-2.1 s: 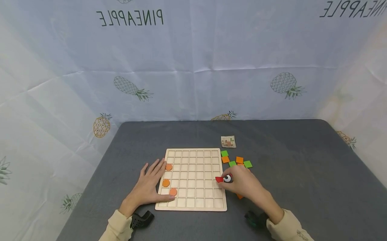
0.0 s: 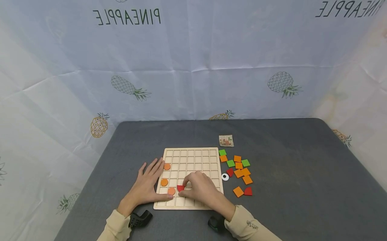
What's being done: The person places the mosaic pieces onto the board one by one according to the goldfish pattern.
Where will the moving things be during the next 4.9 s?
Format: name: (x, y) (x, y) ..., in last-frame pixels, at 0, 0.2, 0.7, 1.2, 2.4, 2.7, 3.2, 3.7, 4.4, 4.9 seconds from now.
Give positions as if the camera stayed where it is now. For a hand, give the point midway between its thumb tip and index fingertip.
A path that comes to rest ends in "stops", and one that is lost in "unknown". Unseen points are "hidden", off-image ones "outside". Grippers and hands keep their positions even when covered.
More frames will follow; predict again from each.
right hand: (180, 195) (180, 196) (181, 197) (180, 196) (181, 195) (185, 191) (201, 177) (220, 176) (226, 182) (225, 180)

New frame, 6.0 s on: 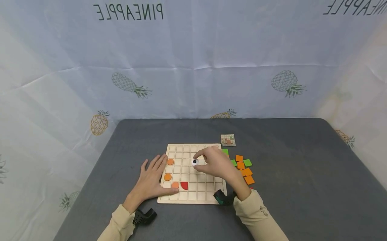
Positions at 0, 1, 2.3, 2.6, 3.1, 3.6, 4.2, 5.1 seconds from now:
round white eye tile: (195, 162) (184, 177) stops
right hand: (193, 166) (183, 180) (188, 177) (196, 168) (216, 158) (226, 158) stops

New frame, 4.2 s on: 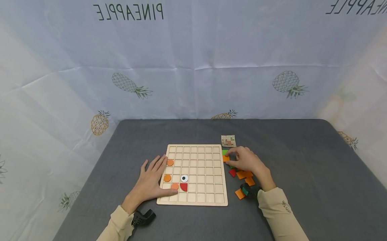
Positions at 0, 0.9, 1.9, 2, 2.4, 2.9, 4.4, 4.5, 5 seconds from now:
orange square tile: (226, 159) (226, 159) (226, 157) (226, 156) (224, 157) (214, 160) (185, 169) stops
right hand: (226, 161) (226, 162) (226, 160) (226, 160) (222, 160) (213, 163) (183, 173) stops

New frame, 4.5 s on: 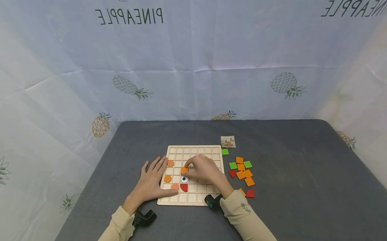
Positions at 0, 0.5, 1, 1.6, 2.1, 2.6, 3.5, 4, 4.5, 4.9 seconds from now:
right hand: (183, 174) (183, 174) (185, 174) (190, 172) (212, 166) (230, 169) (231, 178) (228, 178) (233, 179) (231, 181)

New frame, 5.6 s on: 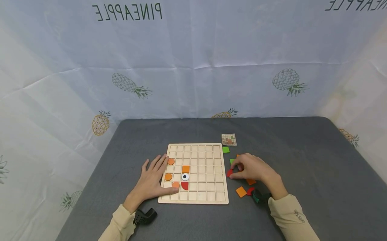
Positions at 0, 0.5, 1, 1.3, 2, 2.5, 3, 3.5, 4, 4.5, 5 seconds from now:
red quarter-circle tile: (230, 173) (230, 171) (229, 168) (227, 166) (208, 160) (192, 158) (185, 162) stops
right hand: (230, 178) (232, 176) (230, 173) (228, 171) (209, 164) (192, 162) (185, 166) (185, 165) (186, 165) (188, 163) (202, 162)

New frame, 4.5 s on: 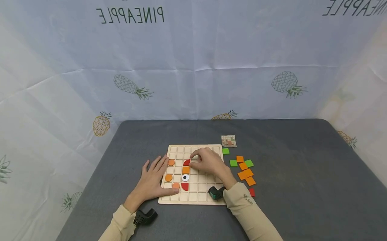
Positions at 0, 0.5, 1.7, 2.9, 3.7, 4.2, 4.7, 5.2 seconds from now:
orange square tile: (240, 159) (240, 159) (240, 159) (240, 158) (236, 155) (221, 155) (209, 155) (200, 162)
right hand: (189, 164) (202, 163) (238, 160) (238, 161) (234, 157) (219, 156) (207, 157) (197, 164)

